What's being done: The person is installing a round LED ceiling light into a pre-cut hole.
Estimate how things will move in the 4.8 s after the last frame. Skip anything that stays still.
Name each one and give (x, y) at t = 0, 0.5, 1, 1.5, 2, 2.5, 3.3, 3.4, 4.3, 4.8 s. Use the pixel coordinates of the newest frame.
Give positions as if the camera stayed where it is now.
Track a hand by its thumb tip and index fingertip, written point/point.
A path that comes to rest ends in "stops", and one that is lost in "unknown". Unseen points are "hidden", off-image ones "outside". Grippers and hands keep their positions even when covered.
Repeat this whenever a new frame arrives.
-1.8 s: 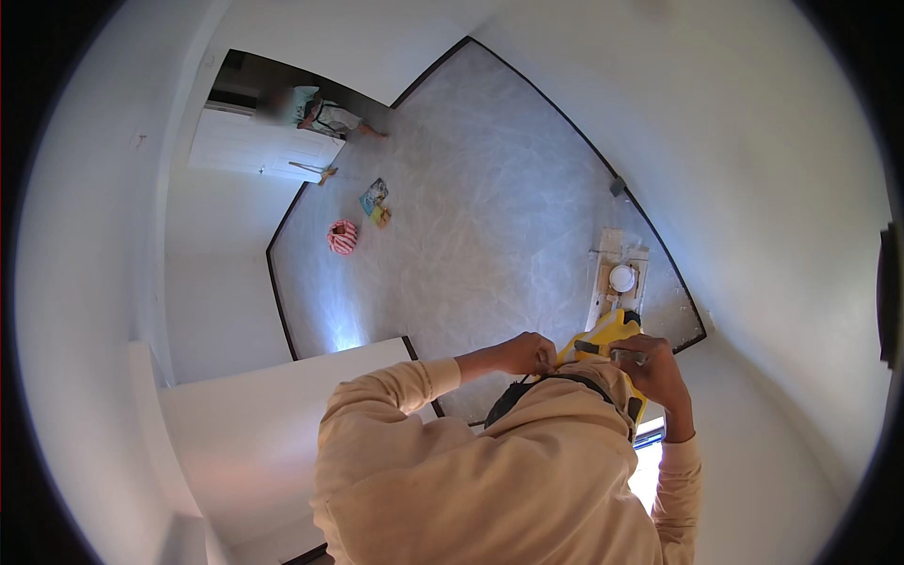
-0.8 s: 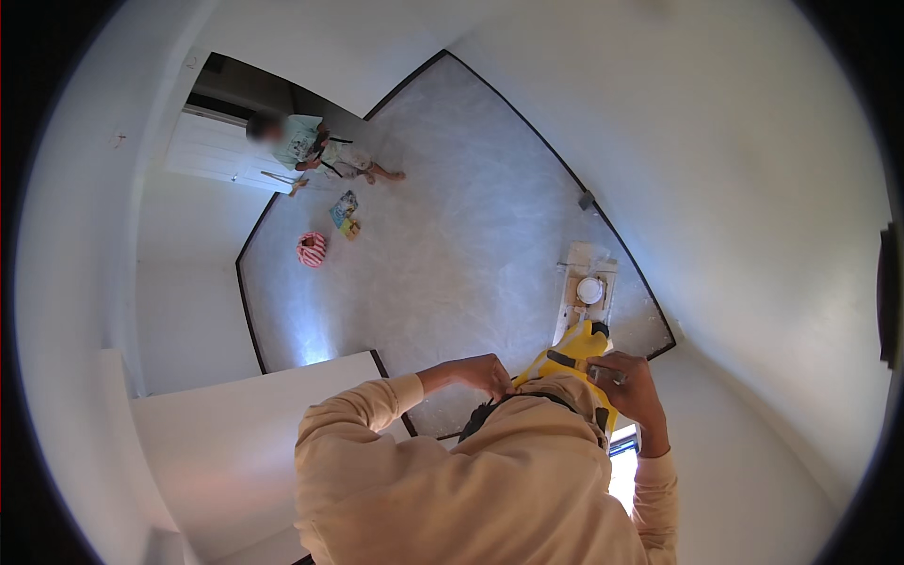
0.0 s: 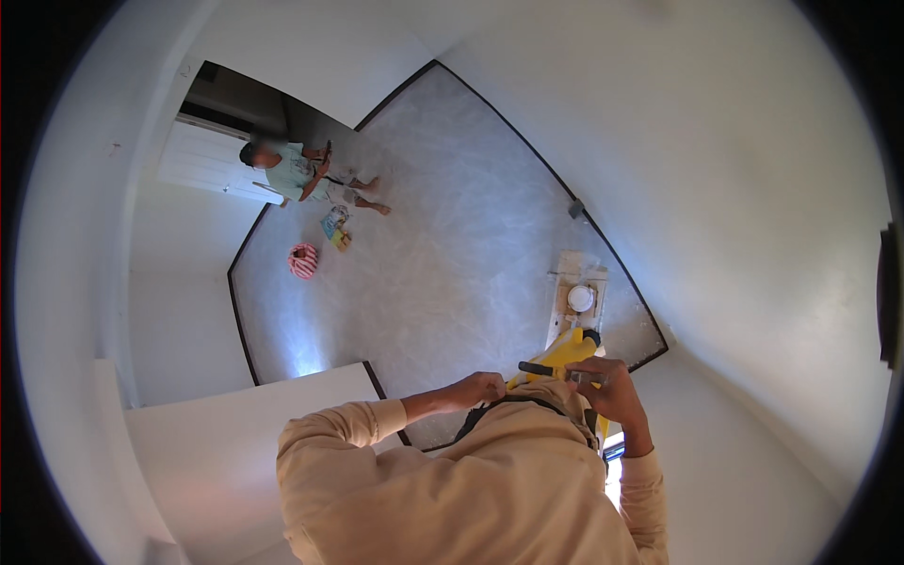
hand tool with black and yellow handle: (558, 373) (556, 380) (551, 387) (531, 394) (522, 393) hidden hidden hidden hidden hidden
left hand: (502, 395)/(502, 400) (515, 394)/(508, 407) (502, 397)/(508, 393) (509, 392)/(511, 389) (504, 389)/(505, 386) (536, 289)/(542, 231) (511, 361)/(505, 355) (522, 345)/(518, 339) (572, 318)/(566, 308) (569, 310)/(557, 300)
right hand: (573, 387)/(571, 368) (573, 387)/(569, 370) (565, 391)/(562, 376) (551, 401)/(537, 384) (529, 394)/(516, 382) (458, 303)/(518, 162) (614, 371)/(624, 353) (619, 382)/(628, 371) (625, 418)/(628, 418) (619, 425)/(621, 425)

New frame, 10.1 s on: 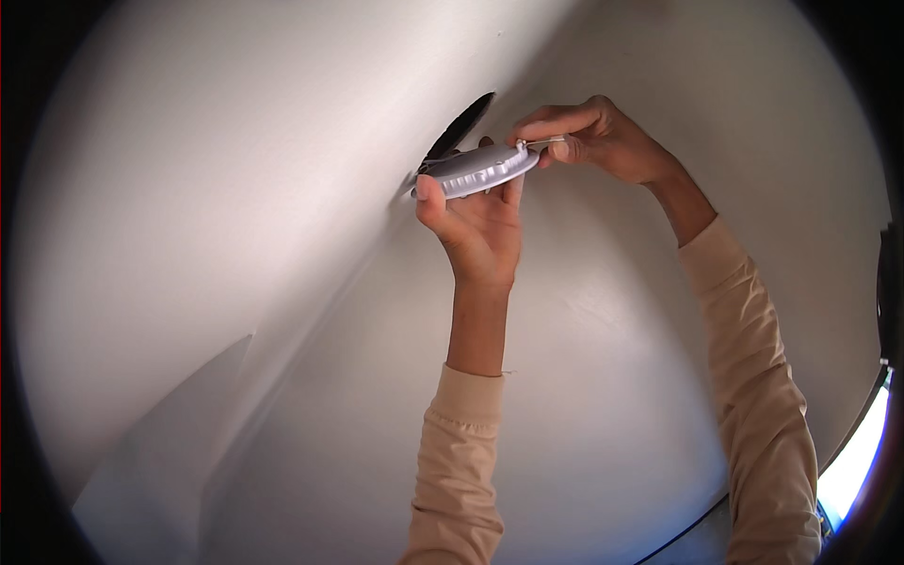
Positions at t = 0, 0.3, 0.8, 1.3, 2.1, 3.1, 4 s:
round white LED ceiling light: (476, 171) (471, 156) (477, 140) (476, 142) (475, 135) (466, 121) (466, 116)
left hand: (408, 179)/(464, 140) (408, 166)/(468, 132) (431, 144)/(455, 135) (431, 151)/(454, 127) (421, 152)/(449, 119) (440, 161)/(440, 161) (450, 153)/(443, 154)
right hand: (553, 156)/(519, 140) (547, 136)/(510, 128) (500, 90)/(494, 113) (504, 99)/(508, 109) (518, 123)/(507, 108) (497, 98)/(514, 89) (496, 94)/(501, 85)

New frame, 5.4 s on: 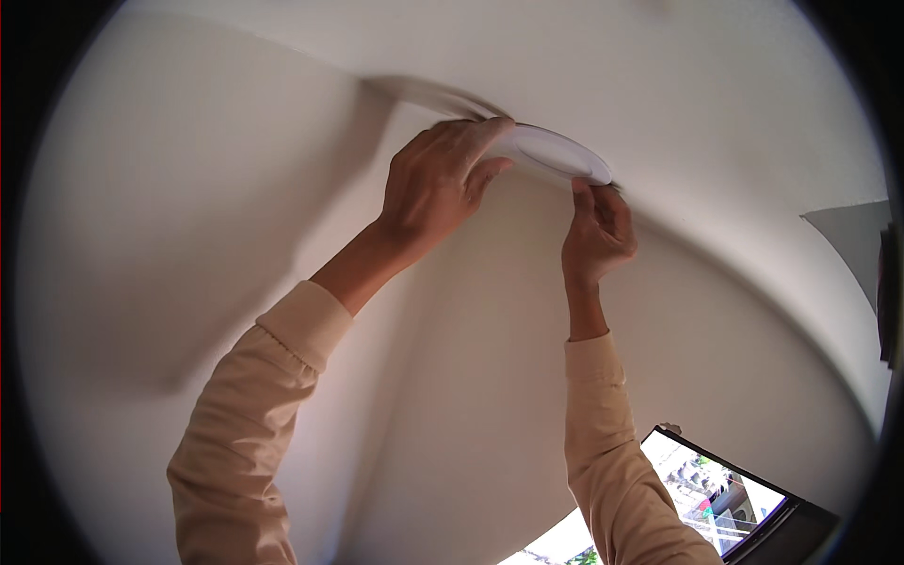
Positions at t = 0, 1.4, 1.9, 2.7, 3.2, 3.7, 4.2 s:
round white LED ceiling light: (555, 151) (522, 136) (515, 131) (495, 164) (482, 159) (544, 164) (543, 164)
left hand: (501, 157)/(498, 118) (510, 136)/(504, 128) (517, 136)/(510, 125) (517, 137)/(516, 129) (511, 121)/(495, 128) (523, 153)/(521, 152) (512, 187)/(525, 176)
right hand: (577, 183)/(586, 181) (615, 189)/(617, 188) (620, 183)/(618, 183) (621, 171)/(623, 188) (604, 159)/(617, 178) (603, 184)/(599, 197) (574, 189)/(568, 203)

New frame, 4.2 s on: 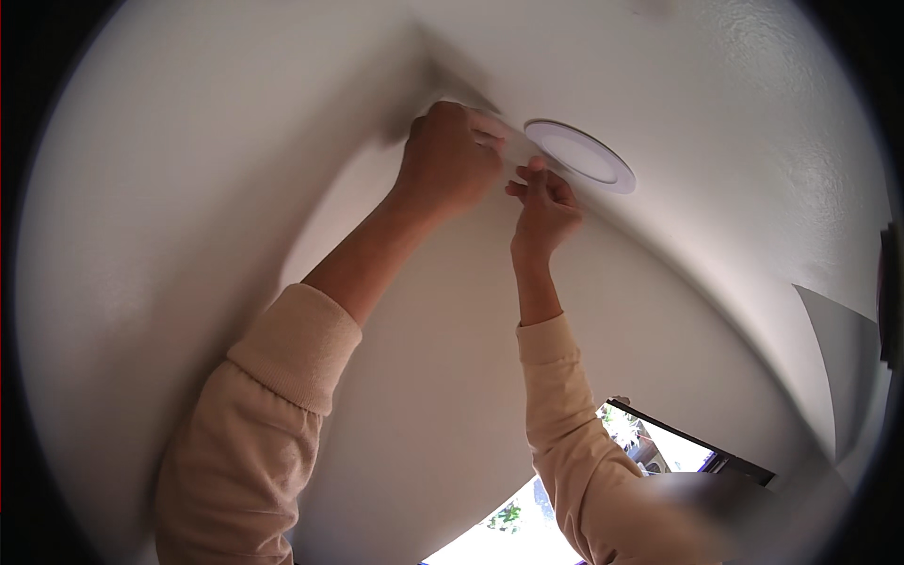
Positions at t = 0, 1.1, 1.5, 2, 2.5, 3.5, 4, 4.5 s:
round white LED ceiling light: (579, 155) (579, 155) (579, 155) (579, 155) (579, 155) (579, 155) (503, 164) (524, 146)
left hand: (481, 143)/(494, 134) (461, 130)/(465, 116) (472, 112)/(466, 112) (485, 106)/(471, 118) (400, 134)/(404, 123) (464, 115)/(318, 59) (486, 120)/(376, 82) (481, 158)/(451, 86)
right hand: (539, 156)/(527, 169) (548, 149)/(530, 174) (608, 169)/(574, 188) (539, 142)/(536, 178) (535, 218)/(539, 216) (445, 234)/(440, 246) (499, 156)/(471, 168) (502, 154)/(526, 161)

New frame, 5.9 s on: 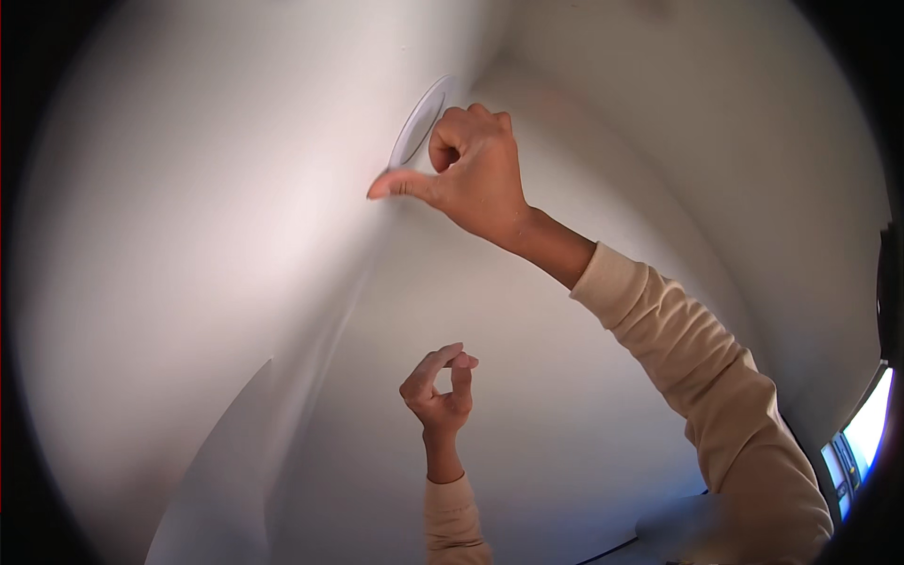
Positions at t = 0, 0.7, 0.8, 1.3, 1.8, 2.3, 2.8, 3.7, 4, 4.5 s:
round white LED ceiling light: (420, 124) (420, 124) (420, 124) (420, 124) (420, 124) (420, 124) (420, 124) (420, 124) (401, 163) (399, 189)
left hand: (462, 353)/(457, 346) (452, 385)/(450, 380) (446, 382)/(443, 375) (464, 369)/(461, 364) (476, 346)/(474, 341) (481, 347)/(478, 340) (475, 354)/(473, 348) (414, 223)/(362, 223) (433, 207)/(379, 205) (420, 221)/(380, 223)
right hand: (388, 196)/(450, 171) (434, 162)/(421, 80) (419, 171)/(395, 103) (469, 244)/(436, 237) (604, 463)/(585, 465) (653, 554)/outside (631, 461)/(607, 469) (566, 272)/(559, 236) (458, 150)/(441, 107) (452, 164)/(435, 133)

